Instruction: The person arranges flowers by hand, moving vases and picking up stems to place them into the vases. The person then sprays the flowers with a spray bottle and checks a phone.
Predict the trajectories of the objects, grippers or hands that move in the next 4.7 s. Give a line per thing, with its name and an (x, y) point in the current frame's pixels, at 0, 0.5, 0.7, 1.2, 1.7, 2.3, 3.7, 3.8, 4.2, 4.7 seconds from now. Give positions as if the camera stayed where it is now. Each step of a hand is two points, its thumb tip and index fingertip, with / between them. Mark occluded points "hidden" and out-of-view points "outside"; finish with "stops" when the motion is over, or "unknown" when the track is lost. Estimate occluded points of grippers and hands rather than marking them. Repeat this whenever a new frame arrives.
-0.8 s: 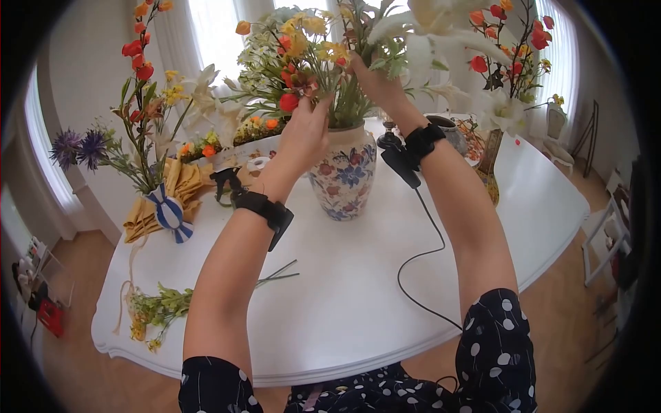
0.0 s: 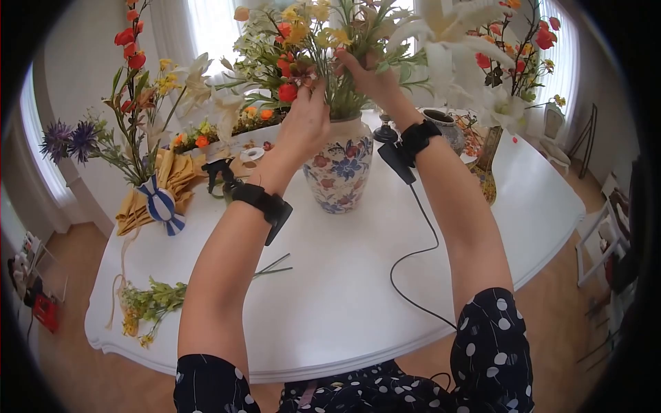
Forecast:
yellow flower stem with green leaves: (170, 297) (170, 297) (170, 297) (170, 297) (173, 272) (185, 239) (161, 258) (145, 259) (52, 272) (39, 208)
yellow blossom sprig: (321, 62) (309, 79) stops
left hand: (325, 109)/(322, 82) (317, 145)/(321, 117) (291, 189)/(289, 165) (226, 242)/(226, 233) (216, 248)/(223, 240) (210, 250)/(214, 246) (185, 246)/(187, 238) (159, 249)/(159, 241) (63, 259)/(63, 254) (51, 199)/(51, 197)
right hand: (338, 57)/(342, 56) (339, 115)/(364, 92) (320, 167)/(330, 151) (247, 279)/(242, 263) (247, 258)/(249, 260) (261, 223)/(266, 227) (266, 220)/(269, 224) (270, 214)/(269, 217) (269, 221)/(269, 227) (271, 222)/(272, 226)

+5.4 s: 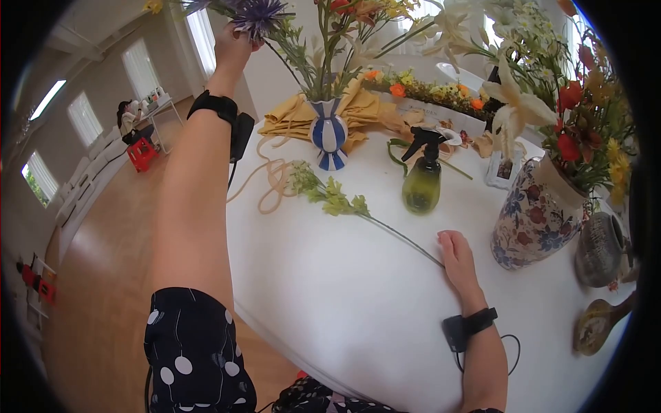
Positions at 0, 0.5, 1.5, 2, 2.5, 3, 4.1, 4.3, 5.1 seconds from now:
yellow flower stem with green leaves: (240, 25) (265, 41) (215, 64) (222, 68) stops
white flower stem with pale green leaves: (358, 210) (358, 210) (358, 210) (362, 213) (345, 178) (331, 193) (268, 2) (284, 13) (311, 53)
left hand: (248, 28)/(251, 26) (283, 55)/(286, 56) (285, 84)/(277, 81) (344, 187)/(350, 189) (364, 207)/(377, 197) (368, 213)/(377, 203) (296, 15)/(296, 30) (307, 34)/(303, 46) (328, 72)/(322, 80)
right hand: (444, 236)/(443, 236) (444, 238)/(443, 236) (440, 243)/(441, 240) (426, 259)/(431, 251) (441, 242)/(442, 241) (435, 251)/(431, 251) (450, 240)/(455, 226) stops

